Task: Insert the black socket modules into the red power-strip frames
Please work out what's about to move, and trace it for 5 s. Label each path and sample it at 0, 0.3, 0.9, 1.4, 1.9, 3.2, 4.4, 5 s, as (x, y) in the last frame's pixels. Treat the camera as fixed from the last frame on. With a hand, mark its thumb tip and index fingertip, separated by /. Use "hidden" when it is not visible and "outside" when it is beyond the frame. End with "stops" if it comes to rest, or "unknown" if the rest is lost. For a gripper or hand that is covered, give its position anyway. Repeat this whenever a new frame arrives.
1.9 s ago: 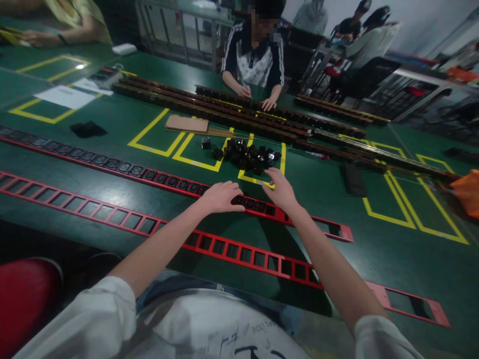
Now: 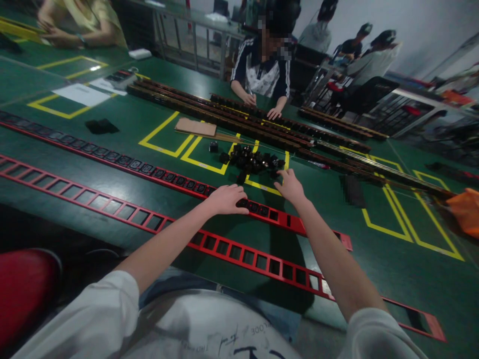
black socket module: (279, 178) (286, 190) (295, 197) (292, 199) (290, 201) (285, 211) (287, 217) (286, 217)
left hand: (249, 212)/(244, 201) (249, 212)/(244, 201) (248, 212)/(244, 201) (248, 212)/(243, 201) (248, 212)/(244, 201) (248, 211)/(243, 201) (247, 211)/(244, 201) (247, 210)/(250, 186)
right hand: (275, 183)/(276, 174) (282, 193)/(284, 190) (288, 198)/(287, 194) (294, 193)/(290, 197) (287, 196)/(287, 202) (280, 215)/(288, 214) (279, 217)/(281, 218) (280, 214)/(282, 216)

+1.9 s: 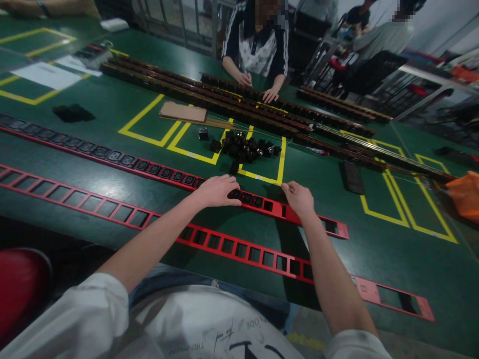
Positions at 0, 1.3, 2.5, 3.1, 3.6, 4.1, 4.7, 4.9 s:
red power-strip frame filled with sockets: (165, 173) (165, 173) (165, 173) (165, 173) (165, 173) (166, 173) (175, 175) (169, 172)
black socket module: (287, 189) (281, 201) (283, 208) (281, 207) (282, 208) (274, 205) stops
left hand: (242, 203)/(238, 192) (242, 202)/(237, 192) (241, 202)/(238, 191) (240, 201)/(244, 176) (241, 202)/(244, 176) (240, 206)/(239, 189) (179, 186)/(181, 170) (174, 182)/(177, 167)
right hand: (283, 185)/(284, 191) (275, 205)/(283, 204) (274, 208)/(276, 208) (276, 205)/(277, 206) (277, 205)/(277, 205) (266, 214)/(268, 200) (267, 213)/(271, 201) (294, 200)/(297, 203)

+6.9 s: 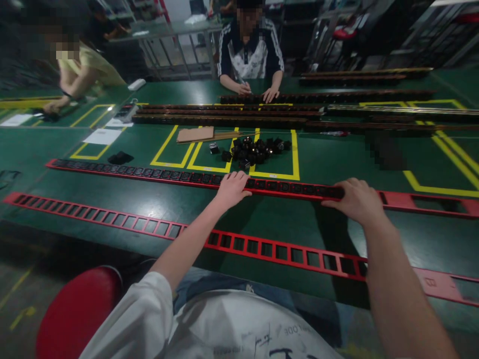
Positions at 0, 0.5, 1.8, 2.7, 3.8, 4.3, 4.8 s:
red power-strip frame filled with sockets: (236, 182) (231, 182) (196, 169) (208, 177) stops
empty red power-strip frame: (210, 238) (210, 238) (210, 238) (207, 240) (193, 232) (251, 211) (296, 215)
small bunch of black plastic pieces: (121, 158) (121, 158) (148, 150) (215, 149) stops
left hand: (251, 193)/(249, 179) (249, 189)/(247, 173) (167, 145)/(163, 153) (212, 236)/(218, 215) unknown
right hand: (323, 200)/(335, 188) (318, 197)/(330, 188) (318, 200)/(329, 188) (317, 205)/(322, 189) (285, 259)/(284, 242) unknown

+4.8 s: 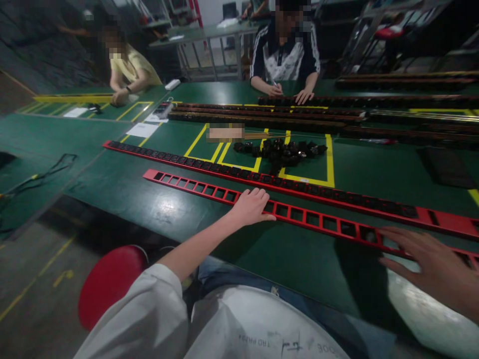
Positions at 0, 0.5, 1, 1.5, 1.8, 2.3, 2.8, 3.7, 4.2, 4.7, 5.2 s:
empty red power-strip frame: (329, 224) (349, 230) (368, 234) (449, 250) (422, 239) (422, 243) (409, 238) stops
left hand: (276, 219)/(265, 201) (242, 208)/(237, 195) (264, 215)/(259, 202) (277, 219)/(269, 204) (292, 223)/(281, 205) (294, 222)/(284, 203) (275, 179)/(274, 167) (273, 176)/(267, 177) (273, 177)/(267, 180) (277, 172)/(272, 169) (276, 175)/(277, 164)
right hand: (382, 259)/(377, 239) (345, 238)/(345, 221) (395, 252)/(391, 230) (415, 253)/(409, 230) (358, 223)/(354, 212) (347, 206)/(349, 205) (322, 197)/(323, 206) (322, 199)/(321, 205) (323, 200)/(322, 208) (322, 199)/(321, 208) (347, 235)/(344, 218)

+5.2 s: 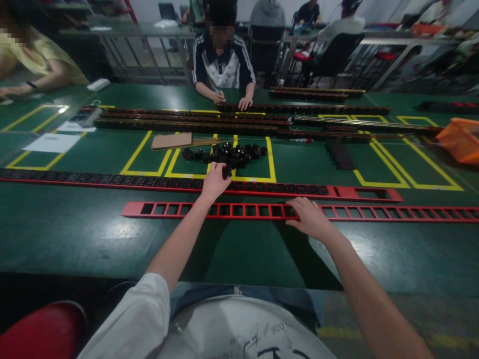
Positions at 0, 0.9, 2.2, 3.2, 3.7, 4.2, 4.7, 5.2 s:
empty red power-strip frame: (326, 212) (285, 217) (242, 213) (235, 211) stops
black socket module: (226, 172) (224, 184) (250, 204) (243, 205) (248, 206) (248, 208) (248, 211) (248, 213)
left hand: (227, 177)/(227, 167) (225, 189)/(229, 177) (248, 209)/(257, 197) (249, 214)/(251, 195) (241, 207)/(252, 193) (237, 208)/(251, 193) (237, 209)/(250, 196) (234, 205)/(245, 201)
right hand: (289, 220)/(285, 206) (274, 224)/(270, 207) (271, 200)/(270, 204) (252, 208)/(247, 202) (250, 211)/(249, 200) (247, 216)/(245, 199) (247, 219)/(245, 203) (251, 218)/(245, 209)

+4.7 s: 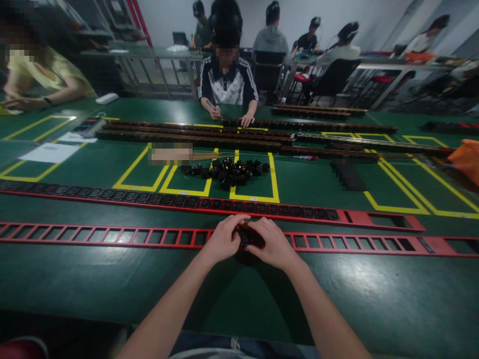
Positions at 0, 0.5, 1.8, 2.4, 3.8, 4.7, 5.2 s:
left hand: (235, 234)/(251, 219) (232, 229)/(245, 225) (229, 228)/(231, 230) (238, 248)/(238, 228) (242, 234)/(244, 223) (224, 192)/(226, 182) (225, 191)/(227, 184)
right hand: (246, 246)/(244, 227) (250, 245)/(245, 235) (247, 246)/(245, 234) (250, 239)/(246, 227) (247, 235)/(247, 226) stops

